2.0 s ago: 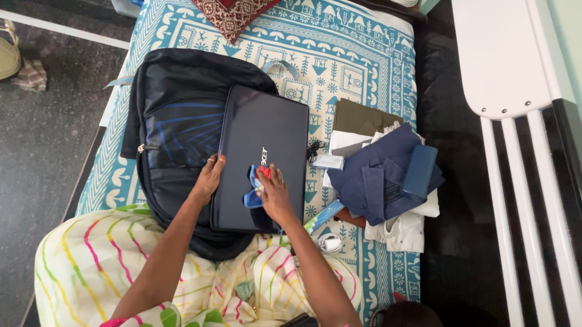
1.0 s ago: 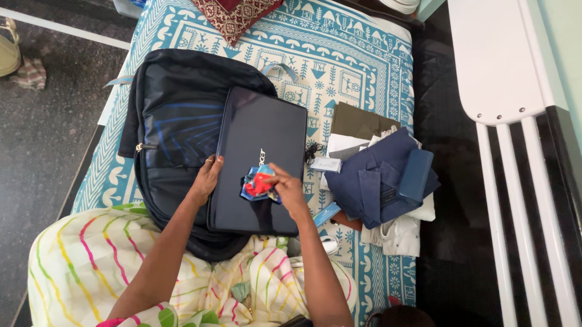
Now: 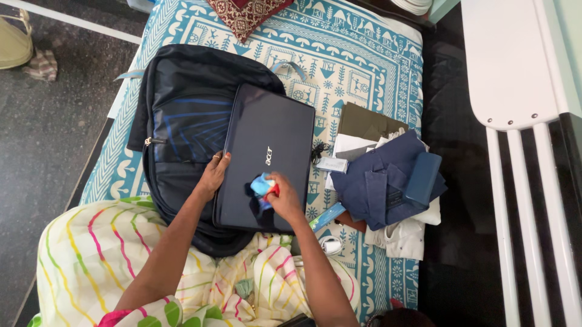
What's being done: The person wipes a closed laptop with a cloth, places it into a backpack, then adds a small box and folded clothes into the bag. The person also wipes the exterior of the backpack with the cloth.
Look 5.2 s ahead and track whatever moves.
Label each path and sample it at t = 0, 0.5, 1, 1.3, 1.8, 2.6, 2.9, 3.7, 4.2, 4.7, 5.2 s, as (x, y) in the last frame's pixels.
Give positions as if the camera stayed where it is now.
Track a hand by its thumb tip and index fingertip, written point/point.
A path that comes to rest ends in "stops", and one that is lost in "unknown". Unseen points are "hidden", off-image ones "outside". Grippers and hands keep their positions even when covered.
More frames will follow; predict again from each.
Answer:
blue and red cloth: (265, 188) (253, 183) (249, 188) (272, 147) (302, 120) (255, 183) (284, 198) (276, 118) (299, 127) (287, 203) (244, 201)
right hand: (271, 193)/(268, 175) (249, 190)/(259, 173) (258, 209)/(253, 185) (276, 162)/(278, 143) (300, 130)/(307, 112) (272, 202)/(255, 180) (287, 219)/(280, 192) (280, 137)/(275, 112) (301, 139)/(299, 119) (292, 224)/(285, 196) (245, 219)/(241, 194)

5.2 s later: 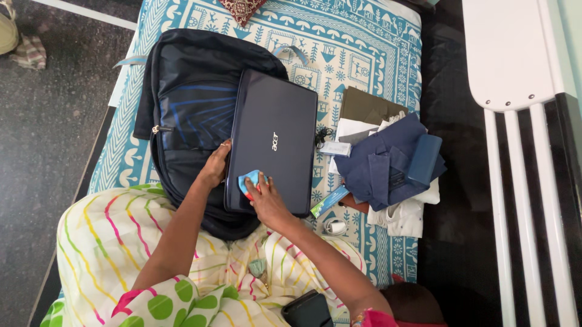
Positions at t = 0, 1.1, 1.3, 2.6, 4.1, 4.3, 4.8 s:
dark blue Acer laptop: (272, 144) (269, 143) (269, 143) (263, 143) (252, 157) stops
blue and red cloth: (250, 183) (339, 193) (338, 204) (332, 204) (332, 204) (332, 204) (312, 211)
left hand: (228, 144)/(239, 140) (241, 153)/(228, 140) (241, 153)/(228, 140) (230, 144)/(227, 139) (215, 147)/(213, 153) (219, 154)/(214, 157) (222, 155)/(219, 158)
right hand: (251, 202)/(247, 177) (314, 183)/(315, 179) (313, 191)/(315, 190) (303, 153)/(298, 161) (288, 162)/(291, 155) (291, 164)/(293, 158) (312, 182)/(310, 181)

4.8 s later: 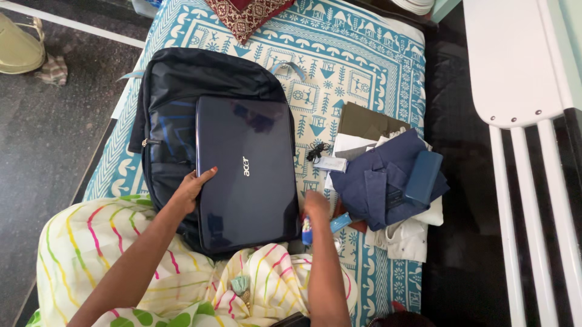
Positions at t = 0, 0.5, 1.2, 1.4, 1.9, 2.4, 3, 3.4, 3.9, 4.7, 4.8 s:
blue and red cloth: (307, 230) (285, 187) (265, 179) (268, 164) (220, 181) (223, 137) (279, 111) (277, 148) (218, 176) stops
left hand: (215, 169)/(213, 172) (199, 158)/(212, 169) (201, 160)/(209, 169) (202, 160)/(208, 170) (196, 161)/(214, 169) (193, 161)/(212, 167) (192, 162)/(211, 169) (193, 163)/(213, 167) (207, 163)/(213, 171) stops
right hand: (309, 198)/(308, 197) (279, 184)/(295, 161) (271, 181)/(279, 162) (250, 181)/(263, 162) (223, 203)/(218, 180) (232, 160)/(224, 136) (276, 129)/(279, 111) (275, 165)/(278, 144) (224, 199)/(217, 176) stops

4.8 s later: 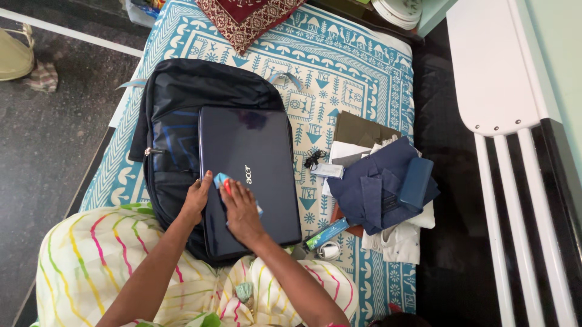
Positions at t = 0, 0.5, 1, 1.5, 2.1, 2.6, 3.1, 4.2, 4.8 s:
blue and red cloth: (225, 185) (267, 173) (276, 139) (220, 121) (248, 180) (288, 177) (264, 231) (232, 194) (279, 169)
right hand: (231, 204)/(224, 185) (262, 188)/(265, 169) (275, 157)/(274, 138) (223, 143)/(217, 124) (253, 202)/(246, 181) (284, 189)/(286, 170) (262, 226)/(257, 219) (243, 209)/(230, 194) (283, 177)/(280, 170)

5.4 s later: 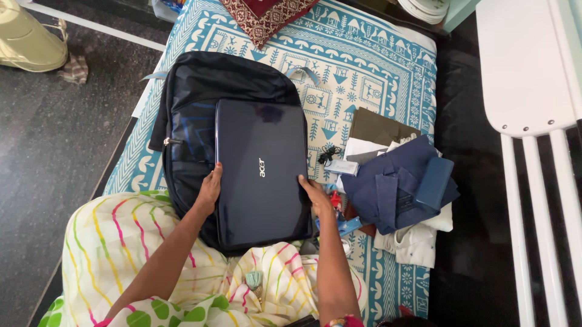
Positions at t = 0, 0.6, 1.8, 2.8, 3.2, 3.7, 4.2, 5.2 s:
black phone: (304, 322) (304, 322) (304, 322) (304, 322) outside outside (291, 321) (301, 317)
right hand: (300, 176)/(298, 180) (297, 167)/(293, 175) (292, 193)/(286, 199) (311, 217)/(310, 213) outside outside (303, 324)/(298, 306) (293, 195)/(299, 186)

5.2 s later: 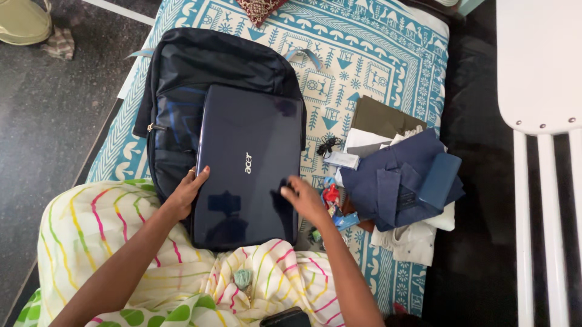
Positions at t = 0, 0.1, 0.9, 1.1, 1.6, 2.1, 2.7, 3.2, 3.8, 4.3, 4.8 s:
dark blue Acer laptop: (248, 167) (248, 166) (256, 166) (268, 158) (305, 158) (321, 163) (321, 165) (320, 166) (315, 163) (292, 161) (289, 170)
navy backpack: (191, 127) (191, 127) (191, 127) (191, 127) (191, 127) (191, 127) (191, 127) (224, 151) (230, 154) (226, 147) (227, 149)
left hand: (207, 168)/(210, 168) (205, 168)/(210, 168) (228, 179)/(218, 159) (247, 178)/(227, 149) (317, 177)/(292, 149) (309, 186)/(312, 155) (240, 228)/(246, 189) (224, 215)/(242, 189) (223, 113)/(226, 99) (239, 38)/(236, 29) (231, 60)/(233, 43)
right hand: (283, 192)/(290, 181) (285, 174)/(296, 166) (301, 164)/(302, 170) (306, 163)/(299, 170) (316, 159)/(309, 161) (309, 182)/(340, 149) (314, 181)/(341, 149) (313, 181)/(339, 149) (303, 182)/(331, 148) (263, 190)/(287, 153) (256, 196)/(273, 158)

